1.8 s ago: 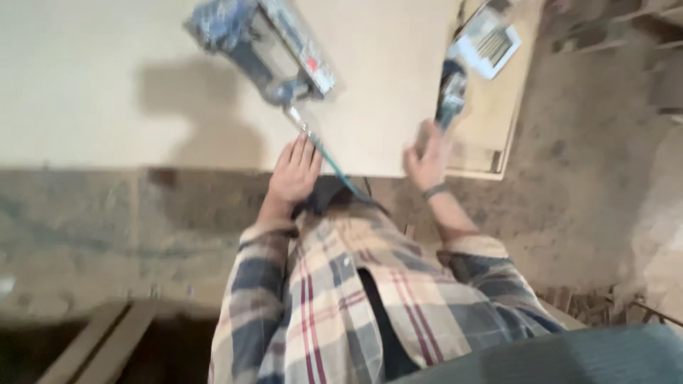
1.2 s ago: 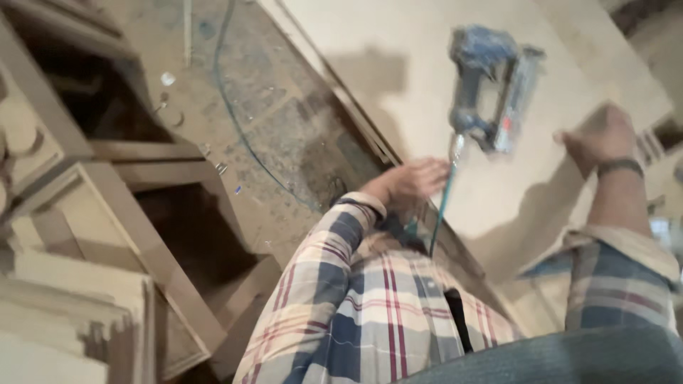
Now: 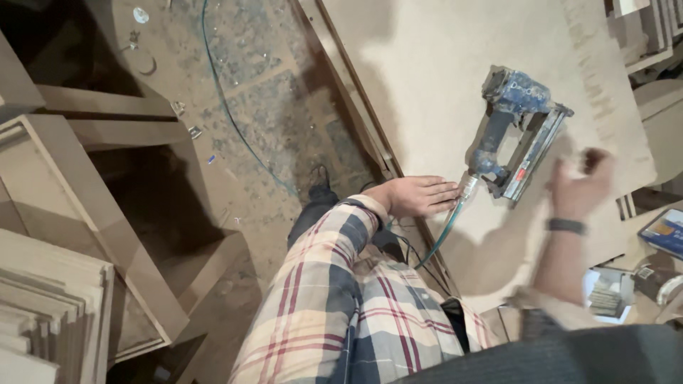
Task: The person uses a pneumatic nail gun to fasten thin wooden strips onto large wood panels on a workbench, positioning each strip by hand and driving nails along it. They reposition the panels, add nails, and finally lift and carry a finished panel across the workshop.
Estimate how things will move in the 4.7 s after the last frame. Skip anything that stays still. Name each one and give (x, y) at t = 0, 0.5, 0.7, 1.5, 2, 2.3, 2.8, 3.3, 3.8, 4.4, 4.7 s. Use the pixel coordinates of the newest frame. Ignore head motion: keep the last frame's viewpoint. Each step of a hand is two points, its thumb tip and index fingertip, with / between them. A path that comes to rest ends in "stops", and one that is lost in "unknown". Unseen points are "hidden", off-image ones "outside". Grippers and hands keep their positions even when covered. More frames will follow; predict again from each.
blue pneumatic nail gun: (518, 130) (507, 145) (463, 156) (441, 144) (459, 168) (457, 168) (459, 166) (477, 189) (469, 233) (481, 260) (488, 294)
left hand: (434, 203)/(457, 198) (437, 205)/(455, 198) (441, 204)/(461, 195) (460, 206)/(478, 196) (459, 198)/(481, 189) (464, 191)/(485, 177) (467, 192)/(488, 177) (439, 233)/(442, 225) (467, 234)/(467, 212) (446, 226)/(437, 202) (457, 225)/(425, 193)
right hand: (541, 160)/(591, 150) (502, 171)/(505, 151) (468, 170)/(470, 147) (457, 163)/(457, 152) (475, 187)/(479, 178) (477, 186)/(478, 178) (479, 181)/(480, 169) (493, 204)/(491, 191) (484, 243)/(480, 223) (492, 277)/(493, 252) (493, 311)/(500, 293)

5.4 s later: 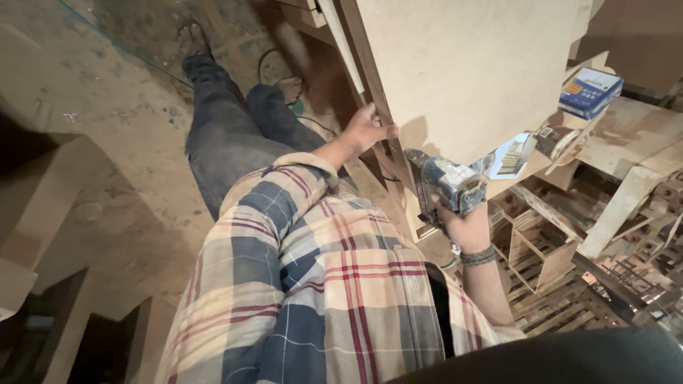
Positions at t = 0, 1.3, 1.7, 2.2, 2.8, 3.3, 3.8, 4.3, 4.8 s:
blue pneumatic nail gun: (446, 189) (451, 232) (421, 227) (449, 176) (410, 191) (363, 208) (382, 209) (408, 212) (455, 191)
left hand: (399, 129)/(396, 106) (394, 157)/(384, 132) (348, 145)/(336, 130) (358, 31)/(386, 18) outside outside (469, 78)/(512, 58) (500, 75)/(524, 43) (494, 72)/(515, 42)
right hand: (435, 200)/(441, 181) (442, 236)/(449, 224) (418, 222)/(420, 226) (438, 171)/(455, 173) (480, 172)/(478, 172) (372, 203)/(349, 209) (380, 207)/(368, 214) (401, 213)/(396, 219) (452, 194)/(452, 190)

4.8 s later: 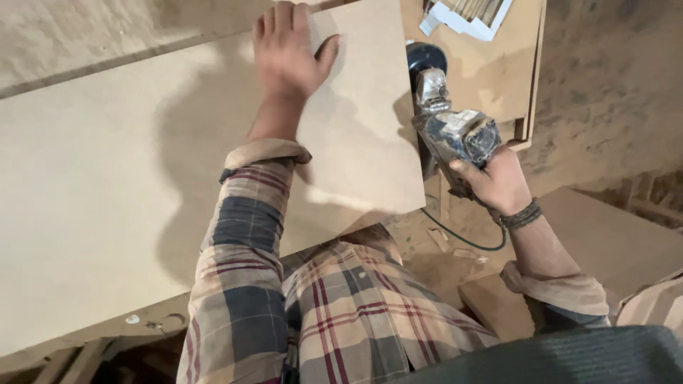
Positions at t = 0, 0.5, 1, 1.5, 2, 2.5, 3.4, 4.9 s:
blue pneumatic nail gun: (459, 147) (463, 86) (461, 17) (420, 48) (392, 34) (304, 48) (214, 64) (162, 166)
left hand: (336, 40)/(304, 9) (337, 29)/(311, 3) (334, 28)/(310, 4) (210, 16)/(196, 18) (172, 36)/(158, 39) (178, 30)/(167, 32) (56, 50)/(44, 42) outside
right hand: (454, 163)/(459, 143) (461, 104)/(466, 100) (461, 15)/(461, 37) (413, 39)/(417, 59) (382, 14)/(393, 44) (290, 30)/(313, 61) (193, 55)/(228, 78) (141, 169)/(171, 170)

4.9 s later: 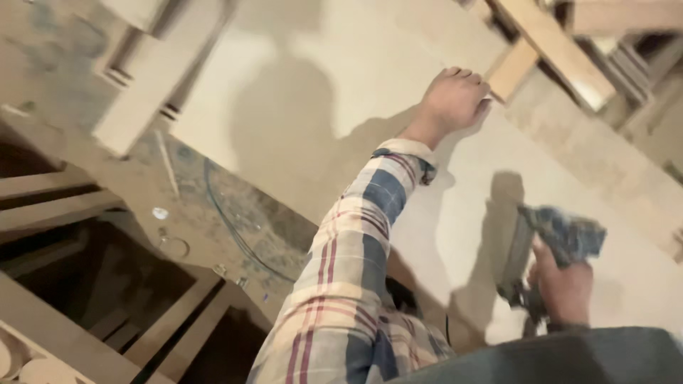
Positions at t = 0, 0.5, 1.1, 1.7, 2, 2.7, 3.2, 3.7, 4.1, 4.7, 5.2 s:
blue pneumatic nail gun: (550, 254) (561, 254) (514, 197) (506, 166) (510, 166) (464, 104) (416, 53) (383, 6) (397, 52) (485, 170) (485, 170)
left hand: (481, 98)/(478, 90) (426, 52)/(414, 43) (420, 67)/(419, 60) (424, 74)/(420, 65) (423, 78)/(418, 70) outside outside (296, 4)/outside outside (268, 0)/outside (339, 186)/(375, 160)
right hand: (536, 242)/(536, 254) (542, 247)/(544, 261) (507, 175)/(503, 190) (495, 134)/(492, 154) (496, 133)/(492, 154) (441, 76)/(442, 94) (382, 22)/(391, 43) outside/(361, 12) (356, 33)/(388, 53) (326, 244)/(331, 243) (325, 313)/(326, 313)

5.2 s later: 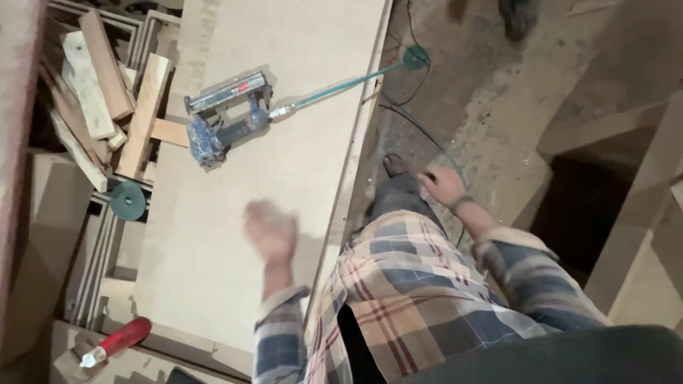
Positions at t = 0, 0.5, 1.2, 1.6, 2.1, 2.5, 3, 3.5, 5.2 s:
left hand: (295, 214)/(260, 198) (350, 143)/(331, 123) (348, 145)/(331, 133) (350, 141)/(335, 132) (353, 124)/(338, 114) (337, 118)/(330, 113) (341, 132)/(320, 124) (309, 262)/(284, 278) (242, 297)/(223, 304)
right hand: (419, 177)/(423, 174) (353, 120)/(348, 118) (362, 130)/(355, 119) (353, 129)/(350, 121) (358, 113)/(347, 110) (319, 40)/(317, 38) (245, 58)/(260, 57) (301, 153)/(300, 145) (98, 333)/(73, 341)

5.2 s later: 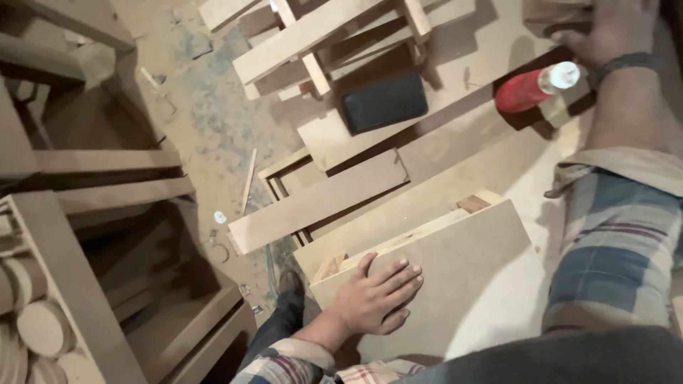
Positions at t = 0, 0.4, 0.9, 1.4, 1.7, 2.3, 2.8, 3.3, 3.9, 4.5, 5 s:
left hand: (404, 310)/(418, 278) (405, 307)/(419, 273) (409, 280)/(425, 249) outside/(429, 383) outside/(434, 383) outside outside outside outside outside outside
right hand: (556, 37)/(592, 0) (577, 113)/(608, 91) (489, 354)/(530, 358) outside outside outside outside outside outside outside outside

